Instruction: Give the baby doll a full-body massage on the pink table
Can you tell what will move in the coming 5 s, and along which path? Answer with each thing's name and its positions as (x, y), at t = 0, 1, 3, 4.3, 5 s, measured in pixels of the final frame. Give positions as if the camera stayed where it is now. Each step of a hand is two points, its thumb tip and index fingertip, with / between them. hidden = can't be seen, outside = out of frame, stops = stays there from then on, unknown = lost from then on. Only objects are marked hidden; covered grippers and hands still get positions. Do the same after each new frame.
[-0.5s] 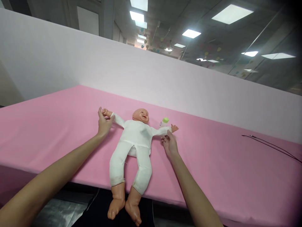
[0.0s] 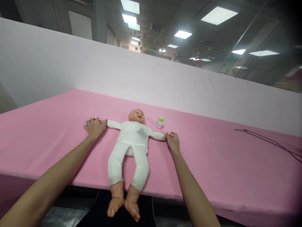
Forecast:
left hand: (105, 120)/(101, 121) (136, 109)/(135, 107) (133, 104)/(147, 103) (125, 131)/(126, 125) (110, 118)/(106, 113)

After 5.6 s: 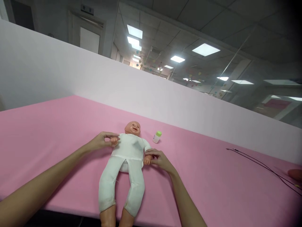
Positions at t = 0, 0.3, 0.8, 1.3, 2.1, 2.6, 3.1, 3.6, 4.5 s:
left hand: (118, 144)/(121, 137) (122, 122)/(120, 126) (117, 137)/(117, 135) (117, 136)/(118, 134) (114, 142)/(115, 140) (118, 133)/(116, 137) (115, 141)/(116, 140) (120, 133)/(117, 138) (115, 142)/(116, 141)
right hand: (148, 161)/(144, 155) (151, 133)/(148, 134) (145, 146)/(144, 143) (144, 148)/(143, 144) (145, 152)/(143, 149) (144, 143)/(144, 148) (145, 150)/(144, 147) (145, 142)/(144, 147) (145, 150)/(144, 147)

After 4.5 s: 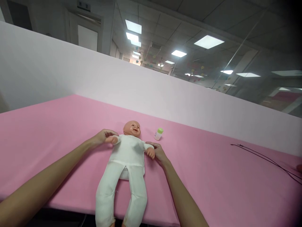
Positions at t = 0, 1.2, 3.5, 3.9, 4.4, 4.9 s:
left hand: (115, 141)/(117, 140) (111, 129)/(110, 120) (151, 127)/(154, 135) (153, 124)/(160, 129) unknown
right hand: (146, 148)/(145, 145) (153, 145)/(153, 138) (156, 136)/(154, 135) (162, 137)/(160, 129) (159, 134)/(158, 128) (131, 139)/(139, 122)

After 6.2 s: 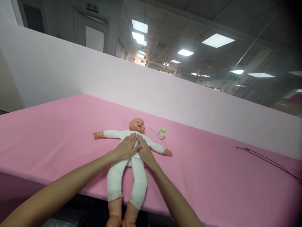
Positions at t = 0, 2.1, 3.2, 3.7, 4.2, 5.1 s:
left hand: (141, 145)/(139, 136) (111, 173)/(110, 166) (112, 160)/(111, 160) (114, 168)/(114, 169) (115, 165)/(116, 163) (112, 173)/(113, 168)
right hand: (138, 144)/(137, 135) (166, 136)/(163, 139) (162, 135)/(160, 139) (162, 137)/(160, 143) (161, 136)/(159, 138) (163, 135)/(161, 138)

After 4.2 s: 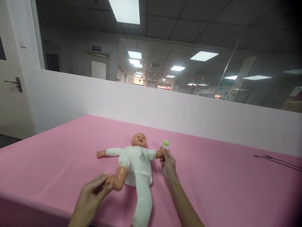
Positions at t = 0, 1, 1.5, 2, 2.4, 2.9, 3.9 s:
left hand: (115, 184)/(116, 182) (113, 193)/(114, 188) (119, 186)/(121, 181) (113, 194)/(114, 187) (122, 176)/(123, 172) unknown

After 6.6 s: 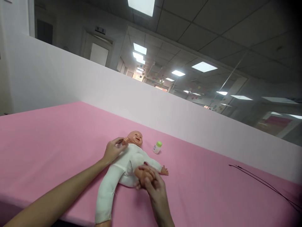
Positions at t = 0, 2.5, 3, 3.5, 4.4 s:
left hand: (127, 145)/(127, 141) (114, 134)/(114, 138) (127, 146)/(125, 147) (118, 136)/(116, 141) (119, 136)/(118, 140)

